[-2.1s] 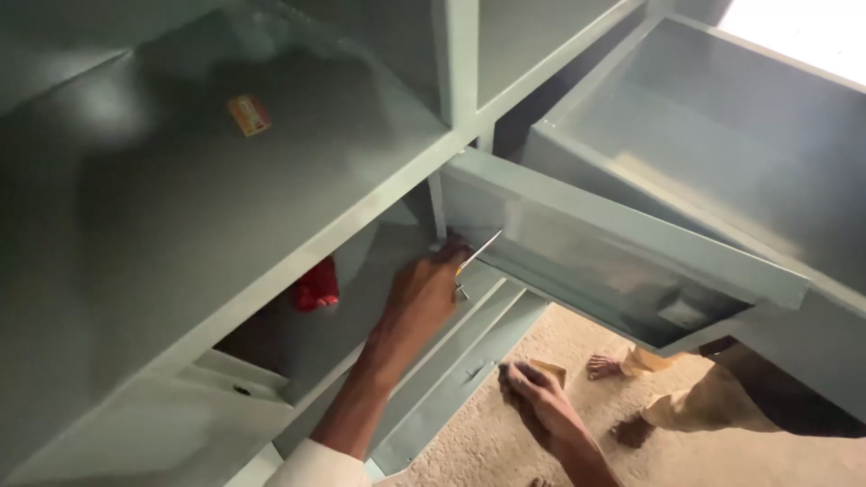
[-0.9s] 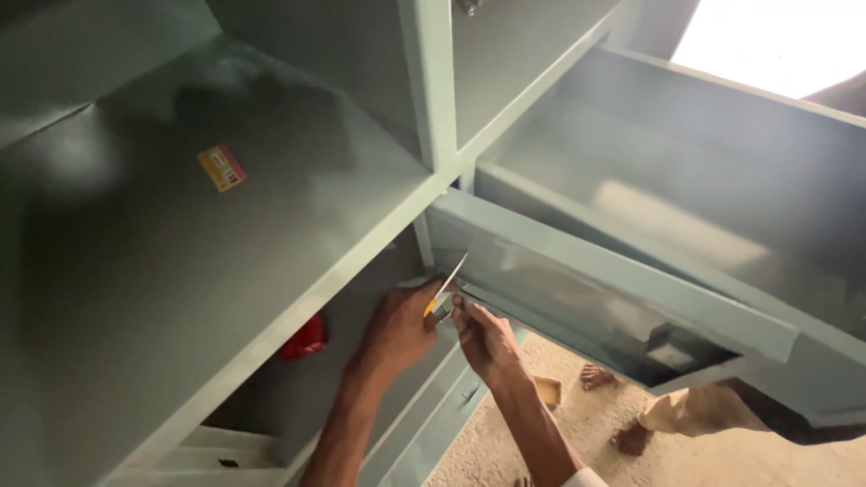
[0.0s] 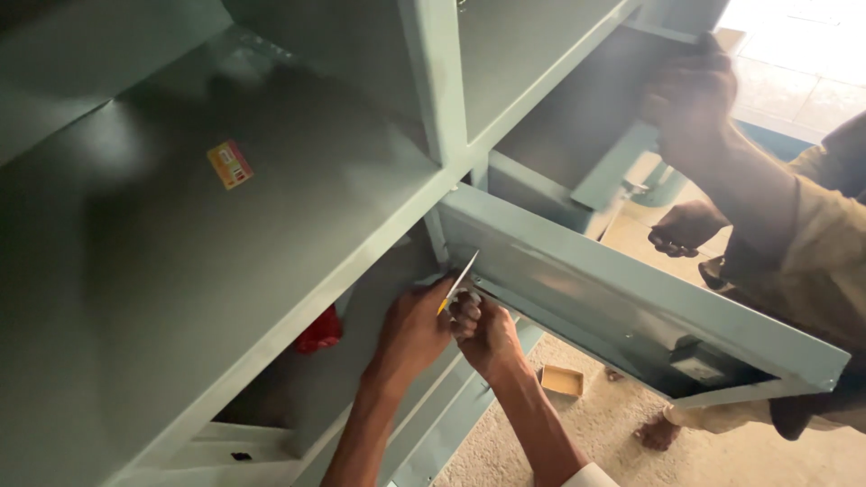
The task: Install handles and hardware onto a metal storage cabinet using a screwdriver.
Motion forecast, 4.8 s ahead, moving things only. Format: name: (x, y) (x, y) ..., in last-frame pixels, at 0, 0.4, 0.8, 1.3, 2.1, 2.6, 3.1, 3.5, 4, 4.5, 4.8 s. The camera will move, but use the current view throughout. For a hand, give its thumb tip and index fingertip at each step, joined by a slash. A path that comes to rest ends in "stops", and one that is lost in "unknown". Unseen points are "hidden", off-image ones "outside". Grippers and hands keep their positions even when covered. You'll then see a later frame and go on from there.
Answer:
green and yellow screwdriver: (442, 307) (449, 301) (453, 300) (456, 297) (458, 292) (493, 280) (517, 272) (481, 249) (484, 243) (478, 237) (478, 236)
blue and grey cabinet door: (629, 298) (629, 298) (629, 298) (629, 298) (629, 298) (629, 298) (632, 222) (680, 204) (676, 206) (671, 200) (673, 197)
left hand: (449, 311)/(464, 280) (447, 306)/(461, 266) (453, 300)/(466, 263) (462, 293)/(477, 256) (468, 290)/(474, 255) (495, 329)/(492, 298) (495, 258)/(503, 246) (500, 247)/(526, 227) (510, 241)/(536, 223) (505, 235)/(530, 219) (504, 233)/(530, 219)
right hand: (476, 290)/(480, 303) (486, 292)/(474, 286) (487, 281)/(479, 283) (496, 286)/(480, 285) (482, 279)/(477, 289) unknown

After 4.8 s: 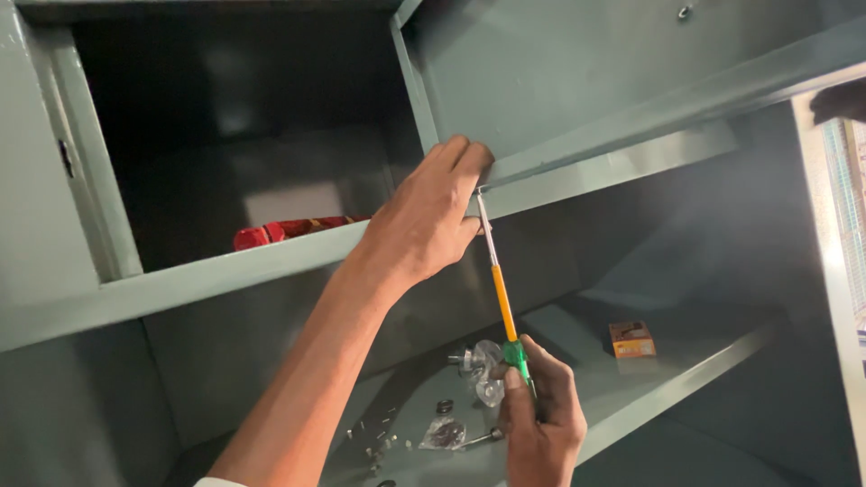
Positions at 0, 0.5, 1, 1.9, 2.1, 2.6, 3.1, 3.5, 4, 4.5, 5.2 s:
green and yellow screwdriver: (505, 304) (492, 295) (494, 287) (497, 281) (499, 279) (505, 283) (509, 289) (515, 288) (511, 279) stops
blue and grey cabinet door: (609, 61) (594, 56) (610, 44) (607, 46) (613, 46) (614, 57) (612, 73) (628, 65) (642, 51) (623, 57) (686, 15)
left hand: (477, 218)/(481, 168) (469, 212)/(480, 159) (469, 199)/(481, 156) (465, 196)/(478, 152) (468, 196)/(480, 155) (475, 200)/(488, 159) (463, 203)/(490, 158) (472, 211)/(500, 160) (475, 200)/(502, 147) (502, 205)/(504, 155) (531, 160)/(520, 142)
right hand: (512, 376)/(526, 344) (512, 345)/(493, 347) (508, 335)/(495, 347) (521, 320)/(500, 337) (531, 318)/(489, 334) (541, 313)/(500, 333) (521, 332)/(511, 346) (542, 332)/(507, 339) (532, 324)/(512, 333) (531, 335)/(498, 324) (545, 328)/(531, 308)

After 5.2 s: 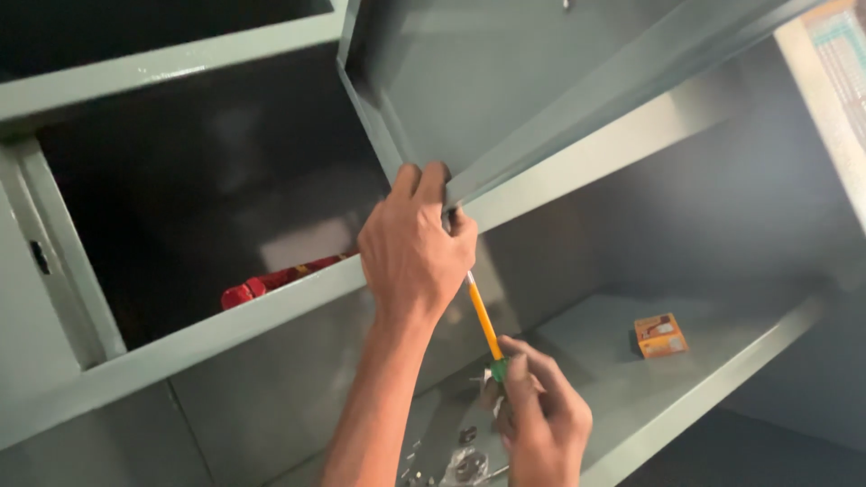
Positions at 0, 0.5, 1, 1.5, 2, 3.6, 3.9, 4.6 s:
green and yellow screwdriver: (483, 318) (485, 328) (485, 307) (478, 319) (463, 343) hidden outside hidden
blue and grey cabinet door: (541, 68) (485, 116) (442, 198) (450, 168) (431, 190) hidden hidden (355, 290)
left hand: (457, 207)/(441, 195) (464, 195)/(434, 193) (460, 229)/(426, 199) (465, 218)/(421, 198) (427, 217)/(401, 205) unknown
right hand: (518, 360)/(506, 342) (514, 358)/(494, 342) (498, 361)/(490, 335) (488, 362)/(488, 332) (488, 364)/(459, 345) outside (665, 283)/(630, 249) (608, 446)/(589, 423)

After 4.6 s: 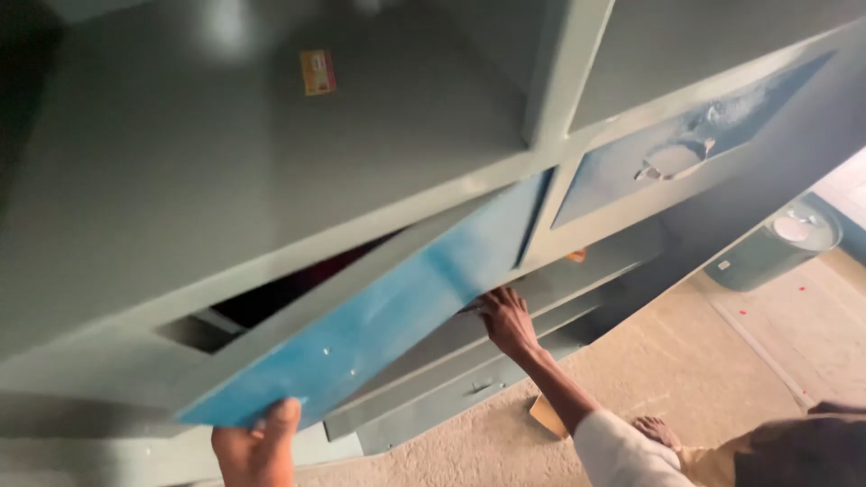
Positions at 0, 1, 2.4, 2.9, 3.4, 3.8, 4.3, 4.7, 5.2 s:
blue and grey cabinet door: (386, 308) (631, 326) hidden hidden (683, 322) (510, 366) outside stops
left hand: (295, 405)/(282, 385) (433, 403)/(426, 404) unknown
right hand: (491, 315)/(487, 296) (681, 340)/(632, 340) (383, 310)/(379, 312) (416, 316)/(401, 327) unknown

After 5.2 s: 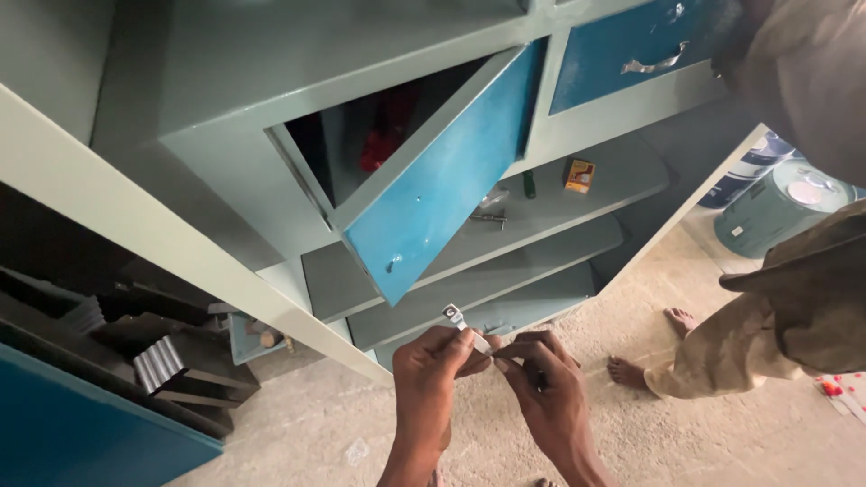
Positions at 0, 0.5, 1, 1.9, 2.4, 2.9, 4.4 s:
blue and grey cabinet door: (447, 173) (447, 173) (449, 162) (481, 165) stops
chrome pull handle: (470, 331) (466, 315) (427, 229) (419, 273) (422, 267) (424, 268) (431, 264)
left hand: (466, 332)/(479, 332) (439, 338)/(433, 328) (389, 272)/(378, 255) (414, 295)/(409, 269) (419, 281)/(412, 269) (425, 283)/(419, 267) (433, 284)/(430, 261)
right hand: (500, 363)/(505, 354) (482, 338)/(478, 335) (426, 260)/(425, 254) (432, 252)/(432, 249) (439, 261)/(439, 251) (433, 259)/(438, 256) (444, 261)/(443, 250)

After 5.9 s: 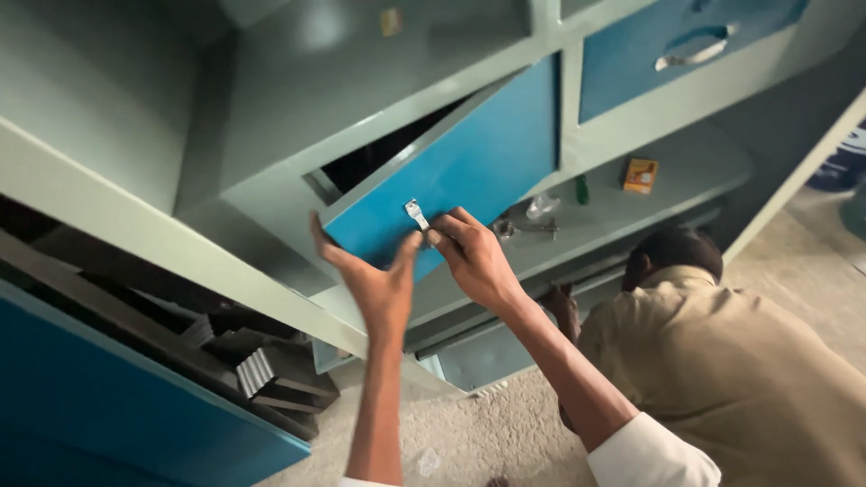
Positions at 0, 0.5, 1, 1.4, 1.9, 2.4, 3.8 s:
blue and grey cabinet door: (453, 165) (451, 159) (454, 154) (450, 150) (439, 150) stops
chrome pull handle: (421, 222) (413, 212) (411, 199) (404, 189) (397, 177) (403, 180) (397, 183)
left hand: (415, 235)/(308, 216) (414, 220)/(335, 214) (420, 224)/(336, 217) (405, 189)/(402, 185) (397, 178)/(413, 181) (412, 186)/(419, 183) (411, 193)/(415, 186)
right hand: (432, 236)/(431, 235) (429, 226)/(423, 221) (426, 213)/(416, 203) (428, 196)/(435, 186) (494, 359)/(488, 347) (478, 345)/(471, 345) (399, 178)/(394, 172)

